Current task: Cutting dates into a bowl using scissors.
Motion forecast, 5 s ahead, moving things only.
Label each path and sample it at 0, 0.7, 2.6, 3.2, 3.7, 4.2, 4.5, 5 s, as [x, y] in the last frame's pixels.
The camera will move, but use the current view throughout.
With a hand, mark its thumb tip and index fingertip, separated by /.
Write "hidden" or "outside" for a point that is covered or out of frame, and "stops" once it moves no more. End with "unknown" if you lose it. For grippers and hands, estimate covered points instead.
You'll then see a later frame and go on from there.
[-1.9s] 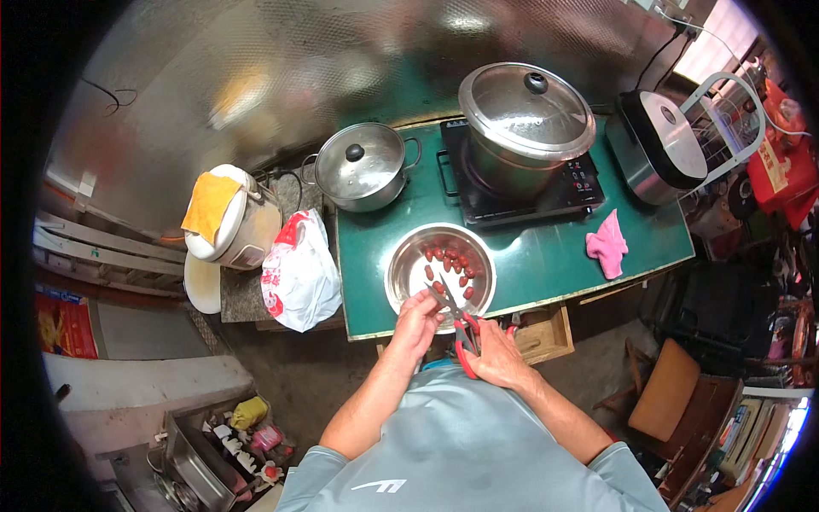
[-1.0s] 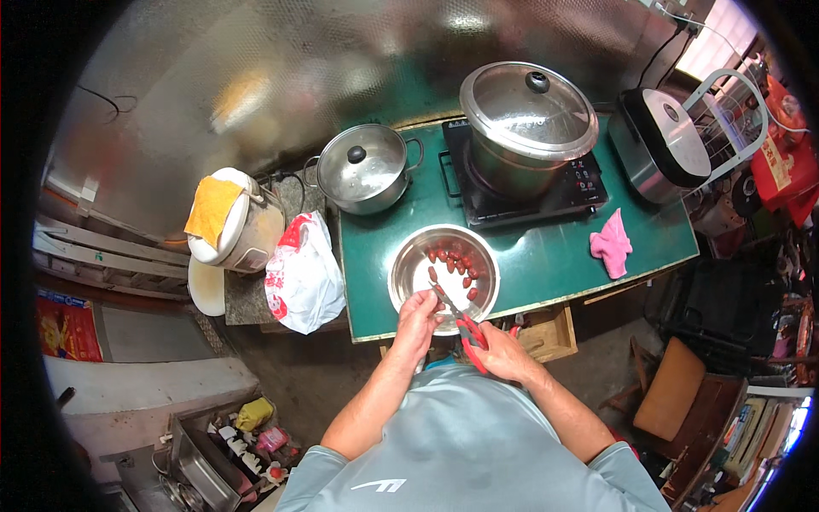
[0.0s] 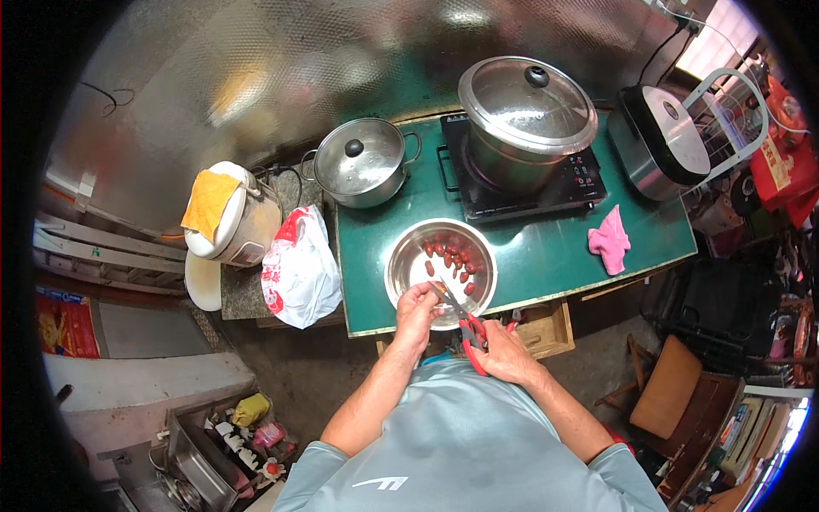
red-handled scissors: [466, 321] [466, 322] [468, 324] [485, 320] [490, 320] stops
red date: [438, 288] [434, 288] [434, 288] [428, 269] [372, 308] stops
left hand: [436, 289]/[438, 283] [434, 289]/[435, 288] [432, 288]/[429, 283] [426, 281]/[427, 277] [367, 307]/[368, 308] [373, 310]/[372, 309] [368, 307]/[367, 304] [427, 277]/[432, 270]
right hand: [470, 348]/[484, 334] [471, 346]/[484, 338] [470, 346]/[473, 344] [480, 337]/[485, 338] [486, 336]/[489, 335] stops

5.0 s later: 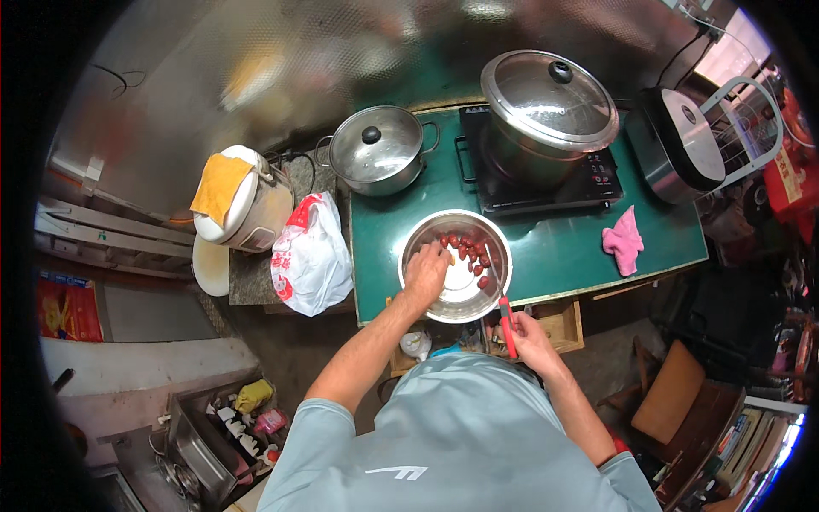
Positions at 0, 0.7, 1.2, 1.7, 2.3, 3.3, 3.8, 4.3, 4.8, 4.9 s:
red-handled scissors: [505, 312] [478, 310] stops
red date: [443, 253] [451, 273] [453, 276] [452, 275] stops
left hand: [441, 267]/[447, 260] [439, 267]/[449, 272] [443, 271]/[450, 276] [444, 273]/[448, 275] [444, 275]/[446, 276] stops
right hand: [499, 328]/[503, 324] [483, 337]/[492, 316] [483, 337]/[496, 327] [484, 335]/[494, 333] [480, 337]/[493, 342] [477, 340]/[486, 338] stops

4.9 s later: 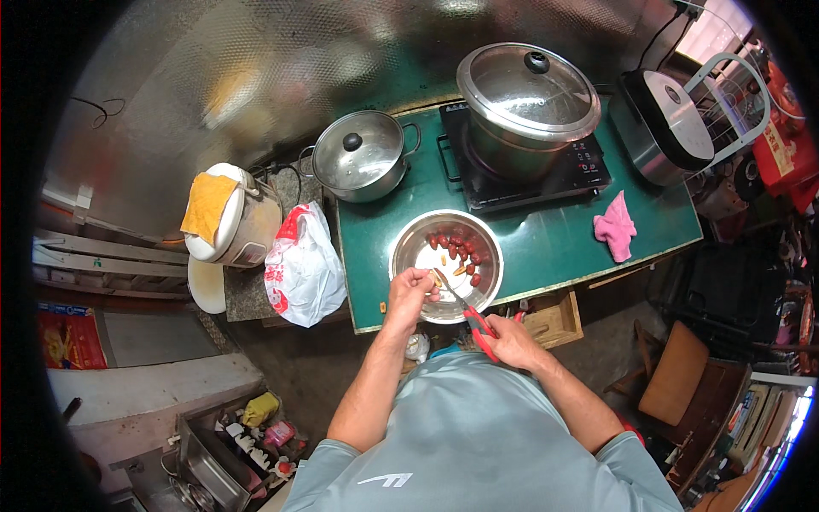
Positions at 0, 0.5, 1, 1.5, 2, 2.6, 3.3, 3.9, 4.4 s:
red-handled scissors: [471, 315] [485, 313] [496, 307] [502, 308] [475, 309] [475, 311] stops
red date: [435, 278] [376, 282] [375, 285] stops
red date: hidden hidden hidden [457, 252] [443, 269] [448, 273] [440, 274] stops
left hand: [431, 274]/[431, 274] [373, 277]/[373, 276] [388, 270]/[387, 263] [470, 271]/[465, 262] [437, 273]/[441, 267] [443, 278]/[444, 273] [435, 276]/[436, 274] stops
right hand: [474, 335]/[486, 333] [481, 329]/[487, 332] [491, 323]/[494, 327] [497, 323]/[498, 326] [478, 333]/[491, 318] stops

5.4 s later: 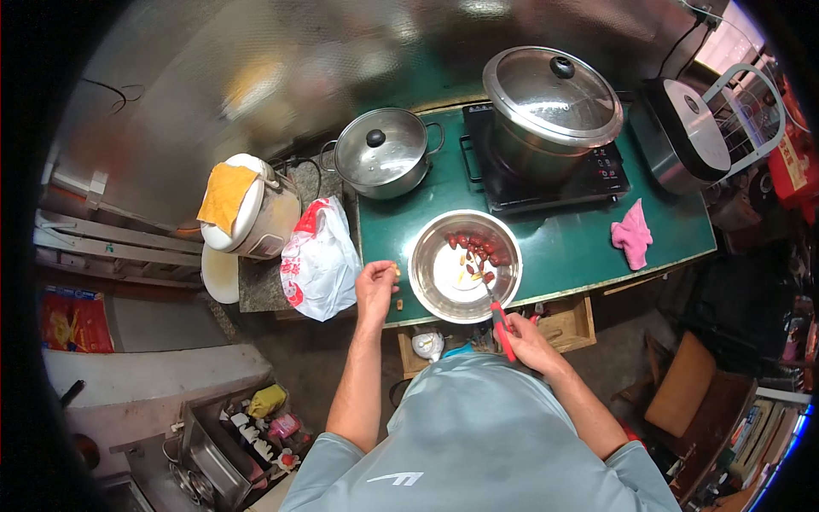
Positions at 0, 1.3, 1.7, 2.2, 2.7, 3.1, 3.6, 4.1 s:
red-handled scissors: [498, 315] [517, 307] [490, 308] [489, 312] stops
red date: [397, 271] [391, 300] stops
red date: [488, 276] [489, 268] [465, 268] [467, 270] [463, 271] stops
left hand: [394, 270]/[394, 268] [488, 274]/[485, 266] [452, 266]/[458, 264] [458, 271]/[463, 270] [457, 271]/[461, 267] stops
right hand: [494, 331]/[500, 333] [511, 321]/[511, 320] [490, 333]/[503, 313] [489, 335]/[503, 318] [489, 331]/[498, 327] stops

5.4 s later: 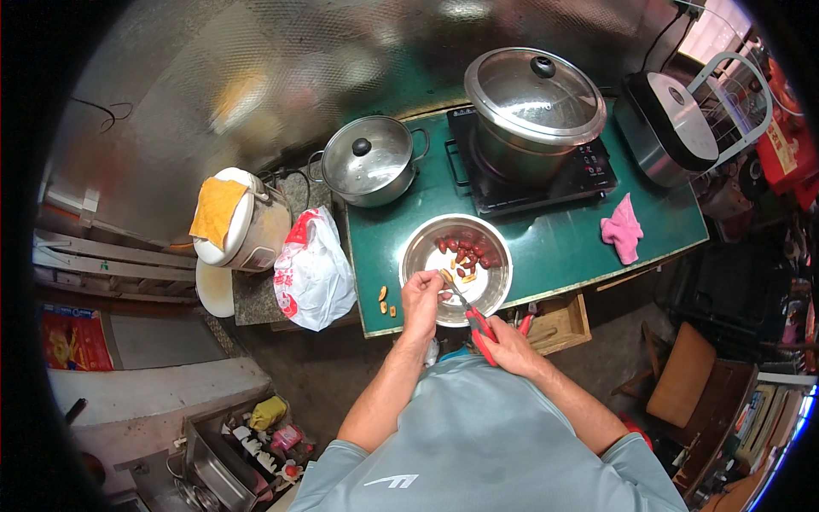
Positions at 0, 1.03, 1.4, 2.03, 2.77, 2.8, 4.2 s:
red-handled scissors: [475, 317] [488, 315] [498, 309] [505, 305] [481, 312] stops
red date: [444, 276] [397, 272] [376, 279] stops
red date: [442, 246] [442, 246] [442, 246] [440, 242] [454, 270] [454, 270] [449, 277]
left hand: [440, 275]/[439, 272] [395, 268]/[395, 267] [373, 276]/[371, 277] [447, 256]/[445, 242] [446, 273]/[452, 265] [446, 273]/[453, 266] [443, 278]/[445, 275]
right hand: [475, 335]/[482, 331] [486, 330]/[493, 335] [493, 321]/[496, 323] [498, 317]/[500, 319] [482, 334]/[493, 317] [482, 335]/[493, 316] [482, 335]/[491, 329]

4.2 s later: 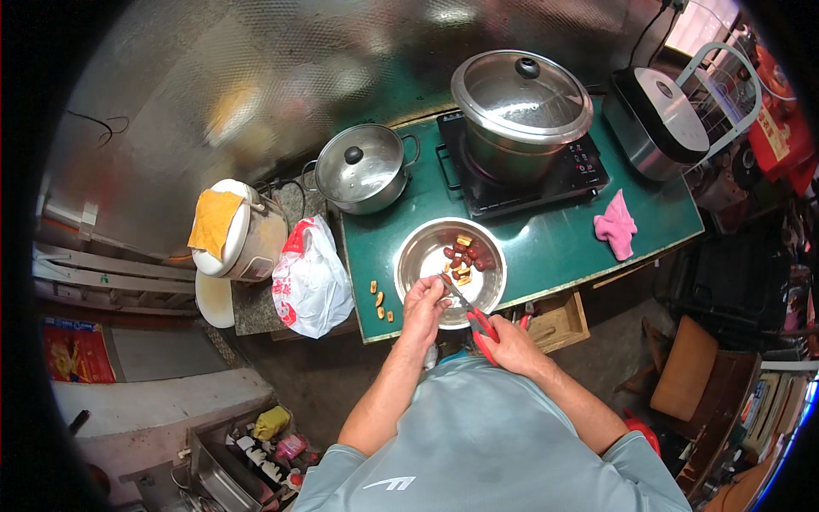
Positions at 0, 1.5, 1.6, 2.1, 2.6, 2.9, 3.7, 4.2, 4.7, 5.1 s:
red-handled scissors: [475, 316] [475, 315] [477, 316] [474, 319] [469, 319] [469, 318] [475, 316] [486, 313] [496, 310] [499, 311]
red date: [444, 280] [439, 285] [441, 288] [438, 285] [439, 281] [442, 281] [434, 286] [382, 282] stops
left hand: [438, 281]/[440, 279] [434, 283]/[439, 283] [434, 283]/[438, 284] [429, 279]/[434, 276] [432, 279]/[435, 279] [437, 278]/[438, 280] [427, 279]/[429, 281] [376, 275]/[375, 276] [424, 260]/[428, 249] [448, 257]/[446, 246]
right hand: [479, 336]/[488, 330] [485, 337]/[495, 327] [483, 337]/[493, 330] [475, 338]/[483, 333] [474, 340]/[483, 331] [474, 339]/[484, 329] [478, 335]/[486, 335] [485, 327]/[490, 331] [493, 323]/[497, 325] [496, 324]/[499, 327]

